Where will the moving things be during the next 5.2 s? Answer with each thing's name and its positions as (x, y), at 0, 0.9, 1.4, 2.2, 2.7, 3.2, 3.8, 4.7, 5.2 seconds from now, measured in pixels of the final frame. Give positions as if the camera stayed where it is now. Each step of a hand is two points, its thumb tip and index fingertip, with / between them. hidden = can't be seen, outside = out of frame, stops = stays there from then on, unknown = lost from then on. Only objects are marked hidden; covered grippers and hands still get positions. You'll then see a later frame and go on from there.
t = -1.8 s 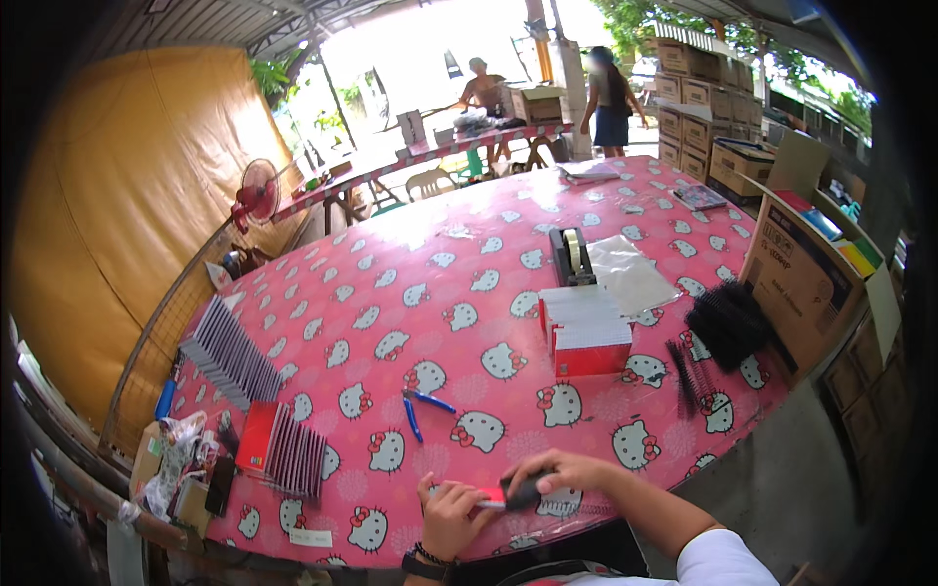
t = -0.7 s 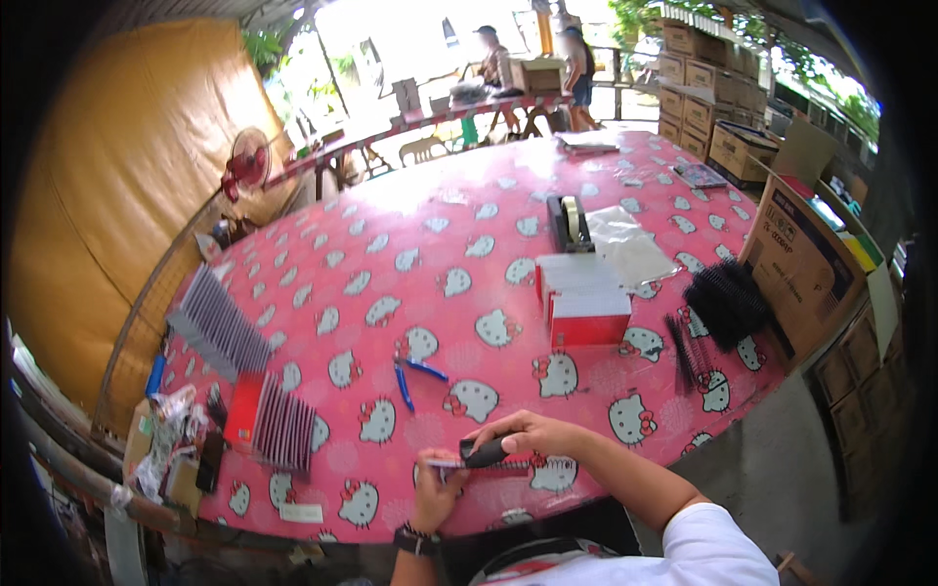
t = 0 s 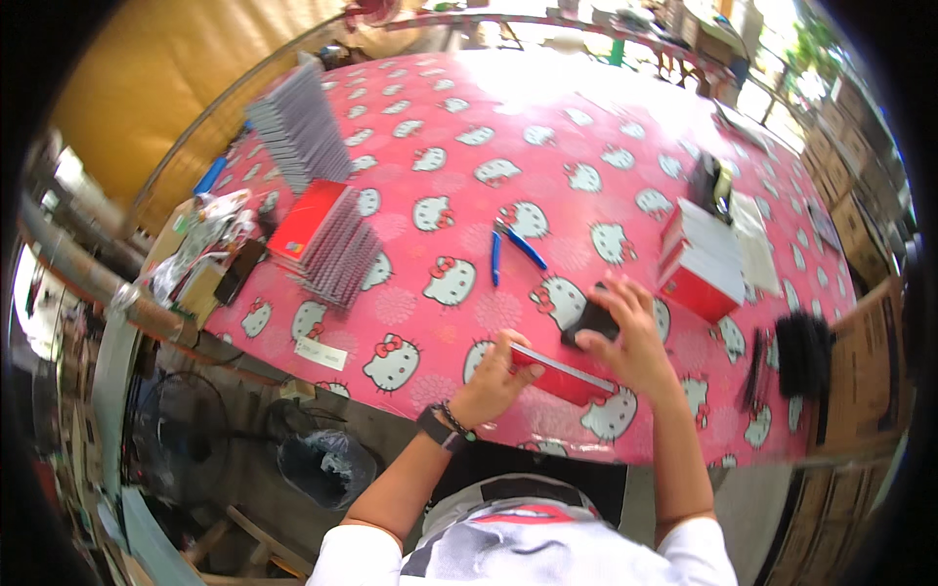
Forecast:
red notebook: (561, 378) (512, 391) (249, 209) (326, 203) (315, 211) stops
red notebook: hidden hidden hidden (697, 293) (608, 347) (567, 377) (570, 382) (558, 367) (554, 355)
black spiral coil: (564, 368) (504, 364) (246, 180) hidden hidden hidden hidden hidden hidden
black spiral coil: hidden hidden hidden hidden hidden hidden hidden (772, 370) (720, 373)
left hand: (534, 368)/(523, 347) (524, 365)/(492, 351) (202, 162)/(212, 168) (337, 242)/(324, 174) (575, 350)/(572, 293) (561, 364)/(566, 338) (575, 393)/(601, 381) (579, 378)/(590, 366) (572, 366)/(577, 358)
right hand: (580, 335)/(600, 293) (514, 369)/(516, 351) (623, 348)/(624, 328) (706, 293)/(712, 275) (632, 352)/(638, 339) (592, 365)/(596, 353) (748, 366)/(760, 363) (775, 367)/(783, 356) (643, 369)/(638, 349)

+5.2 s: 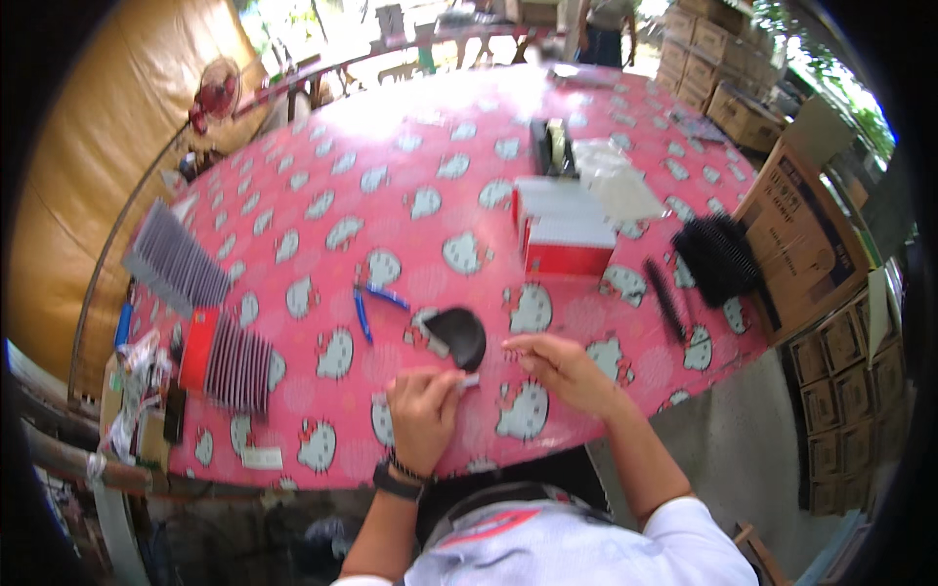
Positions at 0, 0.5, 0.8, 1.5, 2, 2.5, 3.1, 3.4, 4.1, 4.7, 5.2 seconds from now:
black curved rubber pad: (459, 335) (459, 335) (459, 335) (448, 340) (537, 350) (515, 374) (480, 399) (473, 379) (444, 370) (449, 337) (449, 337)
red notebook: (437, 387) (427, 388) (426, 391) (435, 401) (434, 402) (440, 402) (430, 405) (438, 404) (441, 406) (435, 408) (412, 417)
black spiral coil: (622, 320) (516, 371) (517, 377) (509, 392) (511, 398) (525, 411) (503, 418) (473, 408) (459, 401) (443, 378) (420, 393)
left hand: (460, 388)/(459, 379) (463, 387)/(461, 376) (466, 391)/(461, 377) (483, 402)/(480, 389) (488, 405)/(482, 393) (484, 410)/(465, 392) (463, 418)/(446, 386) (448, 412)/(407, 381) (453, 409)/(414, 389) (442, 392)/(427, 376) (428, 397)/(415, 386)
right hand: (525, 362)/(511, 346) (498, 374)/(482, 365) (493, 385)/(473, 364) (472, 369)/(442, 332) (543, 370)/(525, 343) (550, 375)/(507, 368) (488, 406)/(474, 392) (477, 396)/(471, 374) (449, 378)/(452, 362) (441, 394)/(434, 367) (422, 400)/(425, 379)

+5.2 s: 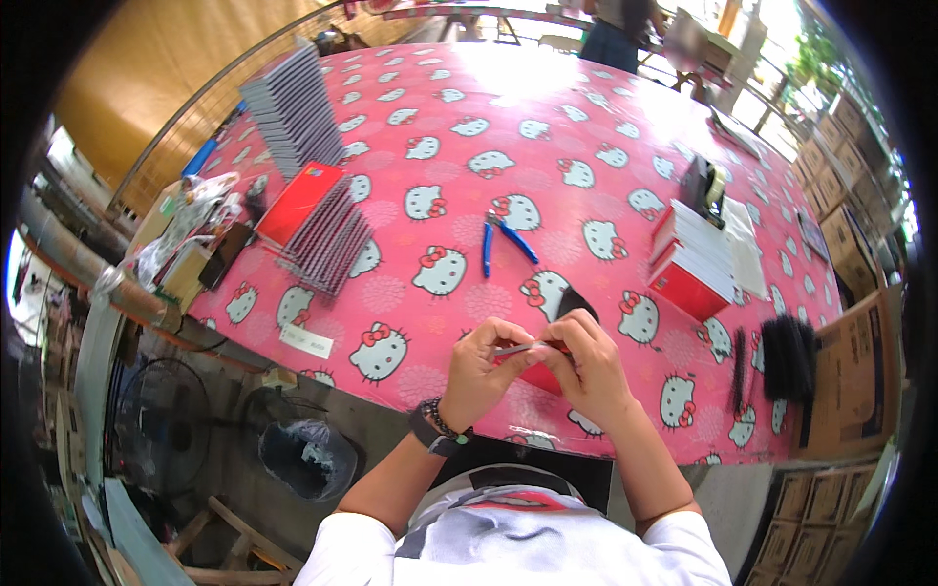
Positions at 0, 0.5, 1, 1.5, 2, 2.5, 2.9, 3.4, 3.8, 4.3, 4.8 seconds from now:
black curved rubber pad: (576, 306) (567, 326) (564, 324) (564, 319) (573, 317) (573, 320) (560, 310) (550, 299) stops
red notebook: (539, 368) (277, 179) (271, 196) (267, 208) (265, 217) (304, 194) (315, 179) (311, 196) (288, 199) stops
red notebook: hidden hidden hidden hidden hidden hidden hidden (688, 292) (678, 286) (576, 372) (582, 370)
black spiral coil: (531, 347) (267, 144) hidden hidden hidden hidden hidden hidden hidden hidden hidden
left hand: (533, 354)/(524, 338) (207, 172)/(223, 173) (260, 219)/(255, 205) (274, 257)/(266, 247) (254, 221)/(240, 219) (284, 212)/(263, 213) (342, 217)/(297, 155) (347, 203)/(334, 168) (396, 203)/(378, 150) (565, 384)/(565, 360) (562, 375)/(595, 360)
right hand: (534, 354)/(546, 336) (582, 350)/(592, 306) (546, 358)/(558, 315) (552, 340)/(569, 299) (561, 334)/(577, 304) (560, 337)/(575, 306) (554, 304)/(568, 276) (580, 281)/(585, 261) (697, 289)/(702, 277) (594, 382)/(602, 371) (608, 350)/(604, 345)

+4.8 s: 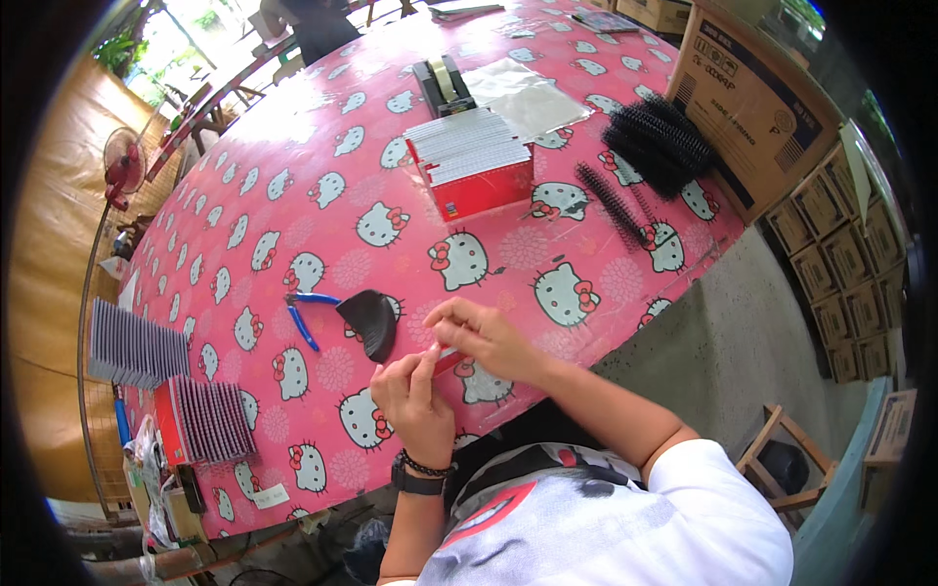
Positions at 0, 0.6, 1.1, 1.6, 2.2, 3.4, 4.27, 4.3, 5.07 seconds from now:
black curved rubber pad: (371, 322) (371, 322) (371, 322) (371, 322) (371, 322) (408, 308) (450, 370) (451, 378) (427, 377)
red notebook: (431, 365) (429, 368) (396, 381) (399, 380) (400, 384) (401, 388) stops
black spiral coil: hidden (583, 218) (584, 213) (465, 331) (475, 340) (492, 365) (495, 388) (496, 384) (470, 386)
left hand: (426, 378)/(435, 345) (442, 367)/(444, 354) (411, 374)/(407, 369) (415, 375)/(410, 361) (414, 379)/(410, 365) (451, 376)/(438, 365) (440, 394)/(421, 388) (440, 394)/(422, 388) (423, 394)/(360, 370)
right hand: (440, 325)/(438, 320) (586, 187)/(597, 180) (580, 168)/(576, 153) (465, 338)/(447, 330) (470, 348)/(454, 341) (430, 337)/(400, 295) (475, 376)/(445, 366) (484, 375)/(446, 371) (445, 376)/(431, 360)

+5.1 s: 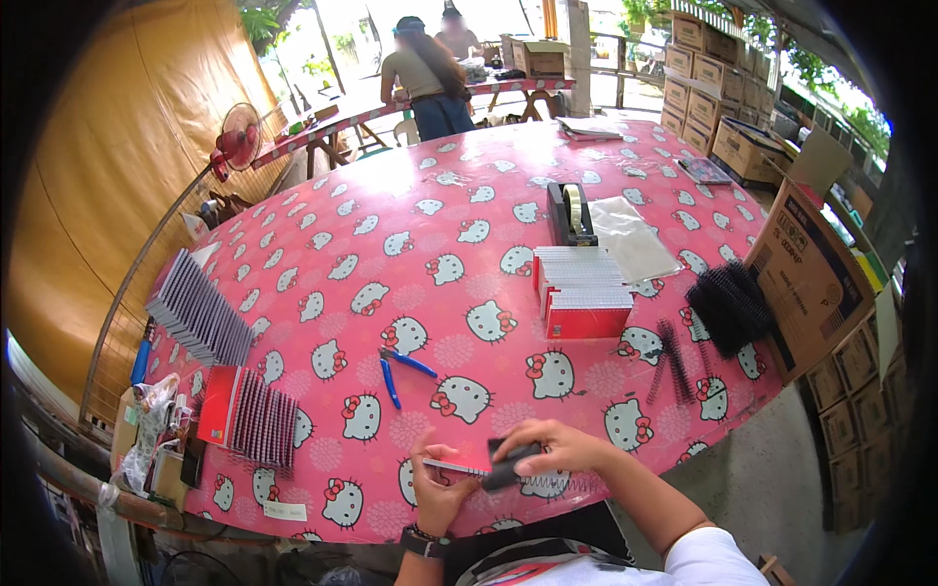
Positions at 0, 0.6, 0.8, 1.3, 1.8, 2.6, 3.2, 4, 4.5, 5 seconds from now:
black curved rubber pad: (509, 463) (477, 459) (466, 458) (491, 390) (491, 390) (491, 399) (463, 397) stops
red notebook: (466, 470) (479, 470) (474, 466) (482, 456) (458, 464) (223, 401) (226, 391) (215, 409) stops
red notebook: hidden hidden hidden hidden (565, 334) (565, 334) (568, 327) (524, 393) (491, 451) (476, 460)
black spiral coil: (533, 481) (502, 476) (496, 471) (488, 440) (461, 453) hidden hidden hidden hidden hidden
left hand: (485, 476)/(436, 439) (486, 477)/(454, 460) (487, 474)/(455, 457) (472, 451)/(457, 439) (465, 458)/(450, 449) (218, 343)/(220, 340) (262, 429)/(218, 366) (453, 448)/(411, 409) (487, 445)/(496, 420) (473, 454)/(480, 427)
right hand: (519, 467)/(504, 450) (498, 465)/(488, 454) (483, 468)/(476, 448) (487, 445)/(476, 398) (455, 466)/(462, 443) (514, 420)/(505, 384) (540, 363)/(533, 332) (569, 375)/(571, 369) (627, 351)/(632, 338) (634, 348)/(639, 337)

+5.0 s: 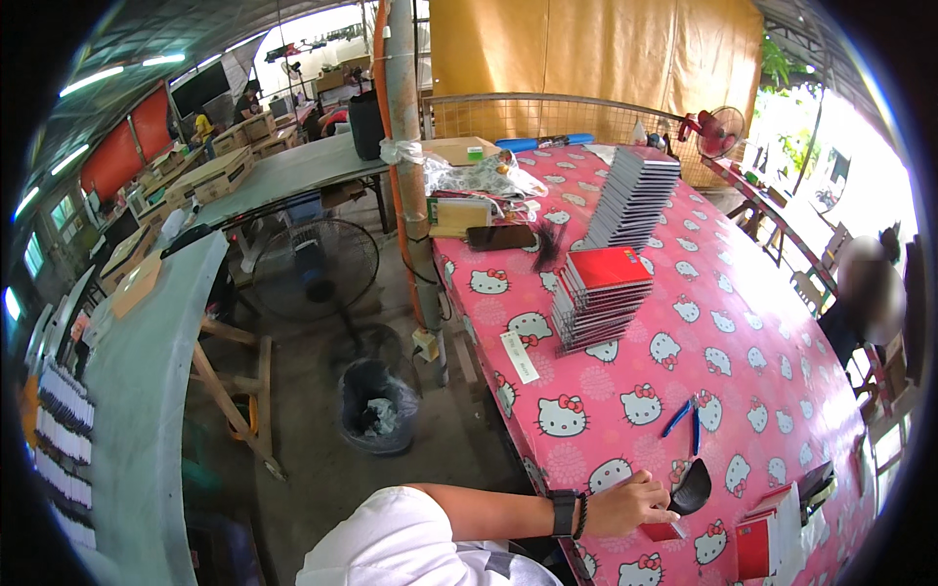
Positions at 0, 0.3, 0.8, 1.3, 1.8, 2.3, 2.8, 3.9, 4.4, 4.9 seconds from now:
black curved rubber pad: (692, 488) (692, 488) (692, 488) (692, 488) (692, 488) (692, 488) (692, 488) (679, 492) (647, 550) (667, 534)
red notebook: (657, 526) (655, 524) (646, 510) (653, 509) (663, 510) (663, 509) (663, 509) (650, 520) (641, 510) (651, 518)
black spiral coil: hidden hidden hidden (682, 548) (679, 549) (684, 556) (672, 554) (638, 583) (626, 569) (634, 551)
left hand: (644, 517)/(674, 515) (647, 518)/(670, 514) (652, 526)/(665, 518) (646, 523)/(654, 518) (644, 526)/(655, 519) (643, 522)/(655, 516) (646, 523)/(657, 518) (633, 546)/(648, 534) (619, 529)/(633, 515) (627, 520)/(666, 483)
right hand: outside outside/(738, 580) (697, 566)/(701, 550) (668, 542)/(679, 529) (665, 548)/(677, 538) (663, 545)/(672, 537) (658, 552)/(670, 538) (656, 504)/(681, 479) (643, 558)/(639, 544) (656, 541)/(657, 527)

